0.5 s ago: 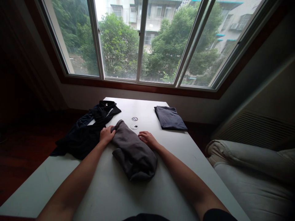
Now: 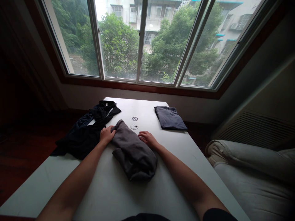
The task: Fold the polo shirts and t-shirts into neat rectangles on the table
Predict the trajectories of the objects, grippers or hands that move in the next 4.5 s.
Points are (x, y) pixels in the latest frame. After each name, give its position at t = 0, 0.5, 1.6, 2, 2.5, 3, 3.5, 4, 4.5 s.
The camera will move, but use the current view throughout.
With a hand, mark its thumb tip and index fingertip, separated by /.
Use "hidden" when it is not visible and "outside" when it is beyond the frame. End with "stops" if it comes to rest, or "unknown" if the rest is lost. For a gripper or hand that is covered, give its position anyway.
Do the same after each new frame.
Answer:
left hand: (115, 130)/(114, 127) (114, 130)/(114, 127) (115, 130)/(114, 127) (115, 130)/(114, 127) (115, 130)/(114, 127) (115, 130)/(114, 127) (115, 130)/(114, 127) (115, 130)/(114, 127) (125, 123)/(132, 121)

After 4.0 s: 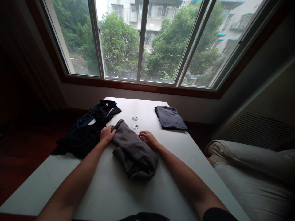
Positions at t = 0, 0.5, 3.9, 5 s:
dark gray t-shirt with black lettering: (134, 152) (135, 152) (136, 143) (135, 148)
left hand: (115, 130)/(114, 127) (126, 123)/(132, 121) (107, 129)/(106, 126) (114, 128)/(112, 130)
right hand: (140, 138)/(138, 137) (138, 134)/(136, 129) (169, 113)/(168, 117) (158, 129)/(160, 129)

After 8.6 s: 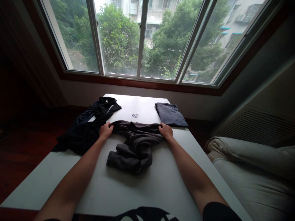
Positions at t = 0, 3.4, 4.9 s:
dark gray t-shirt with black lettering: (136, 145) hidden (143, 146)

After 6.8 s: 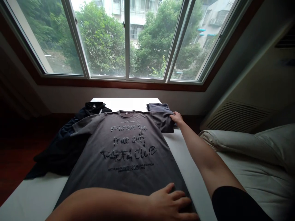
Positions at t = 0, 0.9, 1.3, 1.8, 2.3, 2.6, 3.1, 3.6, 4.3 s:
dark gray t-shirt with black lettering: (128, 152) (128, 153) (130, 152) (130, 153) (128, 148) (128, 147) (128, 148) (128, 144) (126, 145)
left hand: outside/(197, 217) outside/(186, 218) (109, 124)/(109, 122) (94, 119)/(91, 119) (87, 111)/(84, 110) (96, 113)/(95, 110) (115, 118)/(111, 114) (114, 116)/(111, 113) (138, 138)/(139, 133)
right hand: (170, 115)/(171, 115) (143, 111)/(144, 113) (149, 116)/(153, 113) (150, 117)/(147, 116) (150, 110)/(148, 106) (146, 112)/(146, 110) (132, 117)/(134, 114) (132, 115)/(134, 112) (141, 118)/(143, 115)

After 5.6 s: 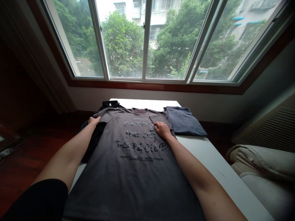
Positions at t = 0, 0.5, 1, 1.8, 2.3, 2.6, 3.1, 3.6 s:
right hand: (155, 126)/(154, 125) (155, 126)/(154, 125) (155, 126)/(154, 125) (156, 126)/(155, 124) (166, 120)/(164, 120) (168, 118)/(167, 116) (164, 118)/(164, 115) (154, 109)/(153, 108)

